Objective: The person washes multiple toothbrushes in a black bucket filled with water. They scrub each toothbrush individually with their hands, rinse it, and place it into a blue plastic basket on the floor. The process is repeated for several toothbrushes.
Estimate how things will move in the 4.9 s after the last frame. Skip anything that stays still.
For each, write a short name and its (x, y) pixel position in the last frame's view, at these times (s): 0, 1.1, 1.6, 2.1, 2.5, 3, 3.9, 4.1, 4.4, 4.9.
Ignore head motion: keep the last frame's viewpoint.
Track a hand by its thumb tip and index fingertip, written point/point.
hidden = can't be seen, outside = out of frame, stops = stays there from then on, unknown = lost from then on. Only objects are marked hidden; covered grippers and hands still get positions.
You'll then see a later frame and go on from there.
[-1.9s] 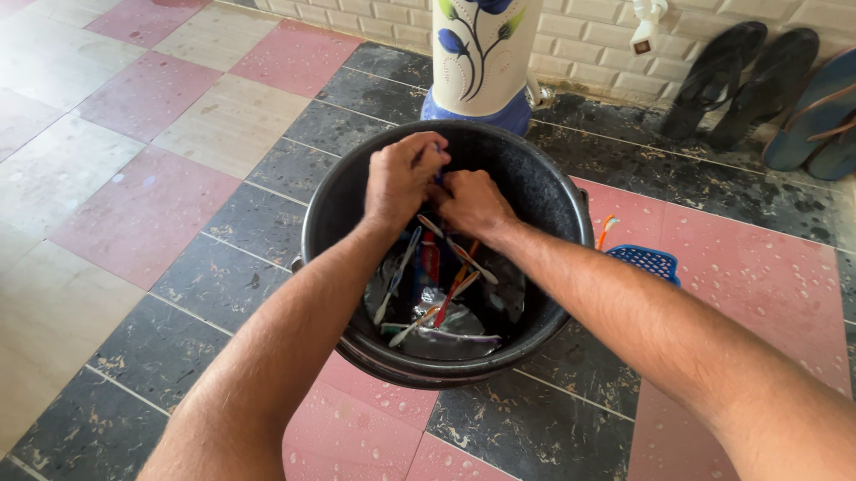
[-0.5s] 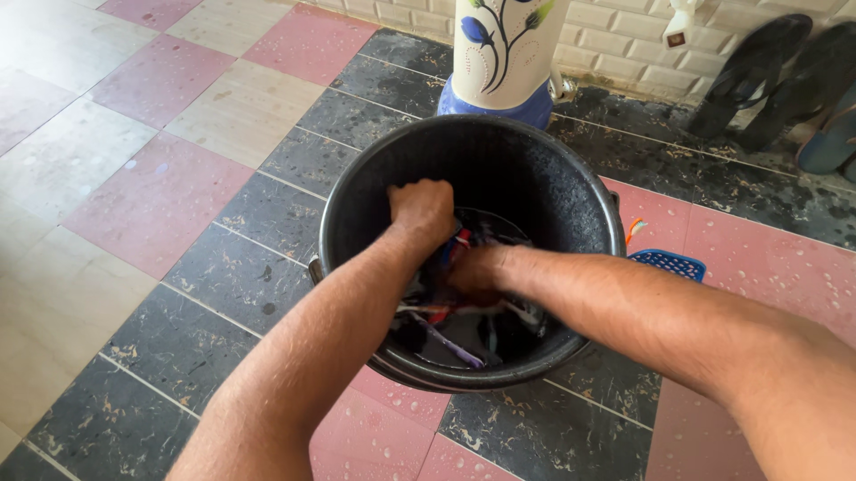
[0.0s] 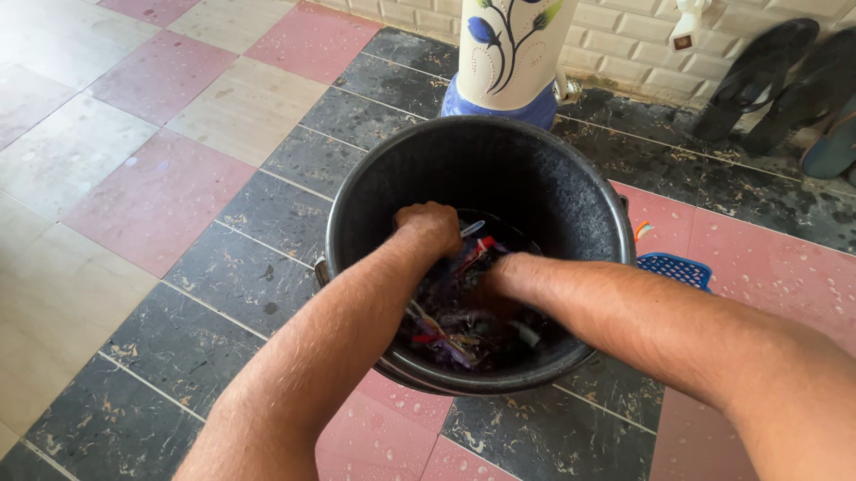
pink and blue toothbrush: hidden (472, 177) (464, 234) (470, 213) (475, 192) (485, 172) (489, 174) (490, 174) (492, 175) (554, 148)
left hand: (449, 243)/(441, 230) (469, 203)/(465, 184) (448, 277)/(448, 260) (448, 263)/(454, 249) (471, 210)/(488, 199) (484, 198)/(491, 199) (452, 220)/(448, 207) (456, 199)/(453, 192) (467, 134)/(457, 143) (515, 175)/(515, 149)
right hand: (491, 305)/(480, 296) (478, 229)/(485, 178) (492, 282)/(470, 246) (481, 265)/(482, 252) (479, 199)/(477, 177) (480, 148)/(484, 144) (462, 273)/(462, 270) (461, 252)/(460, 245) (488, 151)/(496, 145) (602, 94)/(596, 89)

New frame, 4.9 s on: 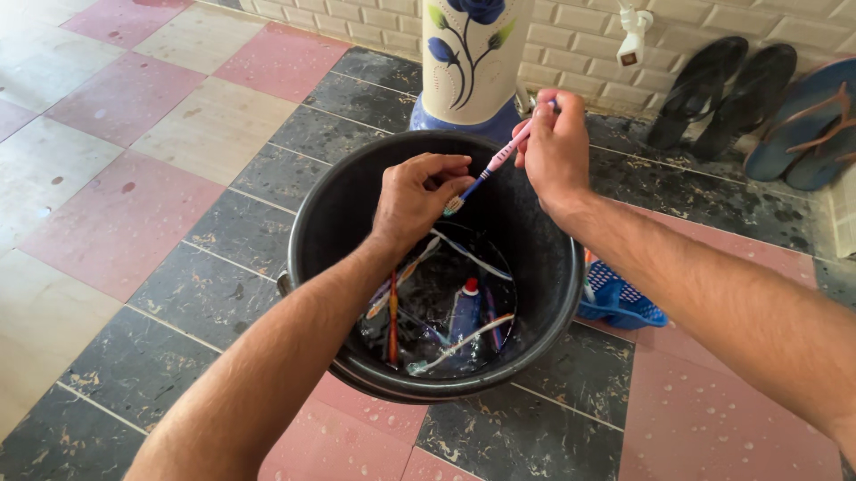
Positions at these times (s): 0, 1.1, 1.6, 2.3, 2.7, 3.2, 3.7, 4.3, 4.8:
pink and blue toothbrush: (503, 155) (470, 254) (454, 284) hidden hidden (464, 286) (468, 260) (456, 179) (452, 187)
left hand: (466, 182)/(464, 157) (434, 228)/(432, 231) (426, 257)/(420, 253) (420, 253)/(421, 241) (414, 245)/(418, 232) (416, 258)/(418, 253) (419, 245)/(411, 227) (453, 215)/(464, 214) (460, 218)/(446, 212)
right hand: (543, 103)/(538, 99) (483, 212)/(478, 208) (440, 274)/(441, 269) (447, 275)/(450, 266) (442, 245)/(437, 233) (454, 271)/(446, 258) (446, 240)/(435, 218) (457, 136)/(452, 153) (479, 254)/(479, 259)

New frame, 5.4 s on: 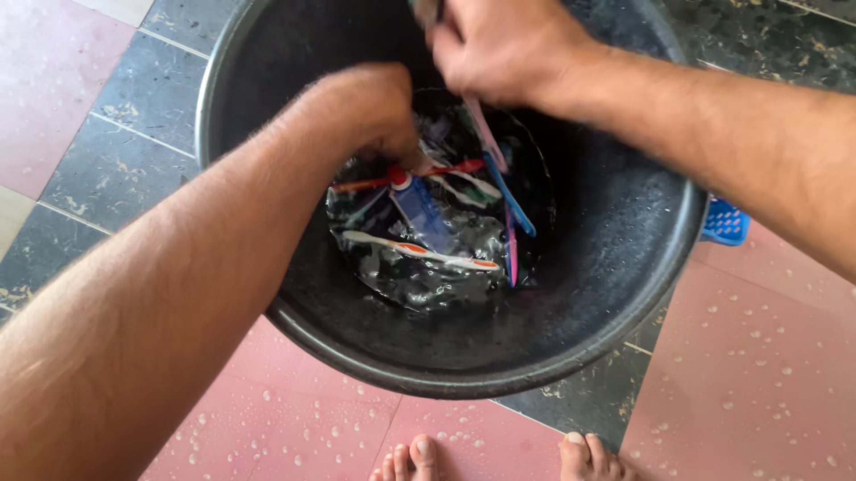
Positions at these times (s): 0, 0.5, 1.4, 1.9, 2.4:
pink and blue toothbrush: (475, 114) (499, 188) (478, 88) (463, 46) hidden
left hand: (418, 172)/(390, 155) (375, 157)/(382, 152) (458, 53)/(476, 53) (473, 34)/(486, 40) (508, 4)/(496, 4)
right hand: (559, 412)/(564, 412) (571, 427)/(578, 431) (578, 435)/(583, 431) (571, 436)/(574, 428) (574, 437)/(578, 434)

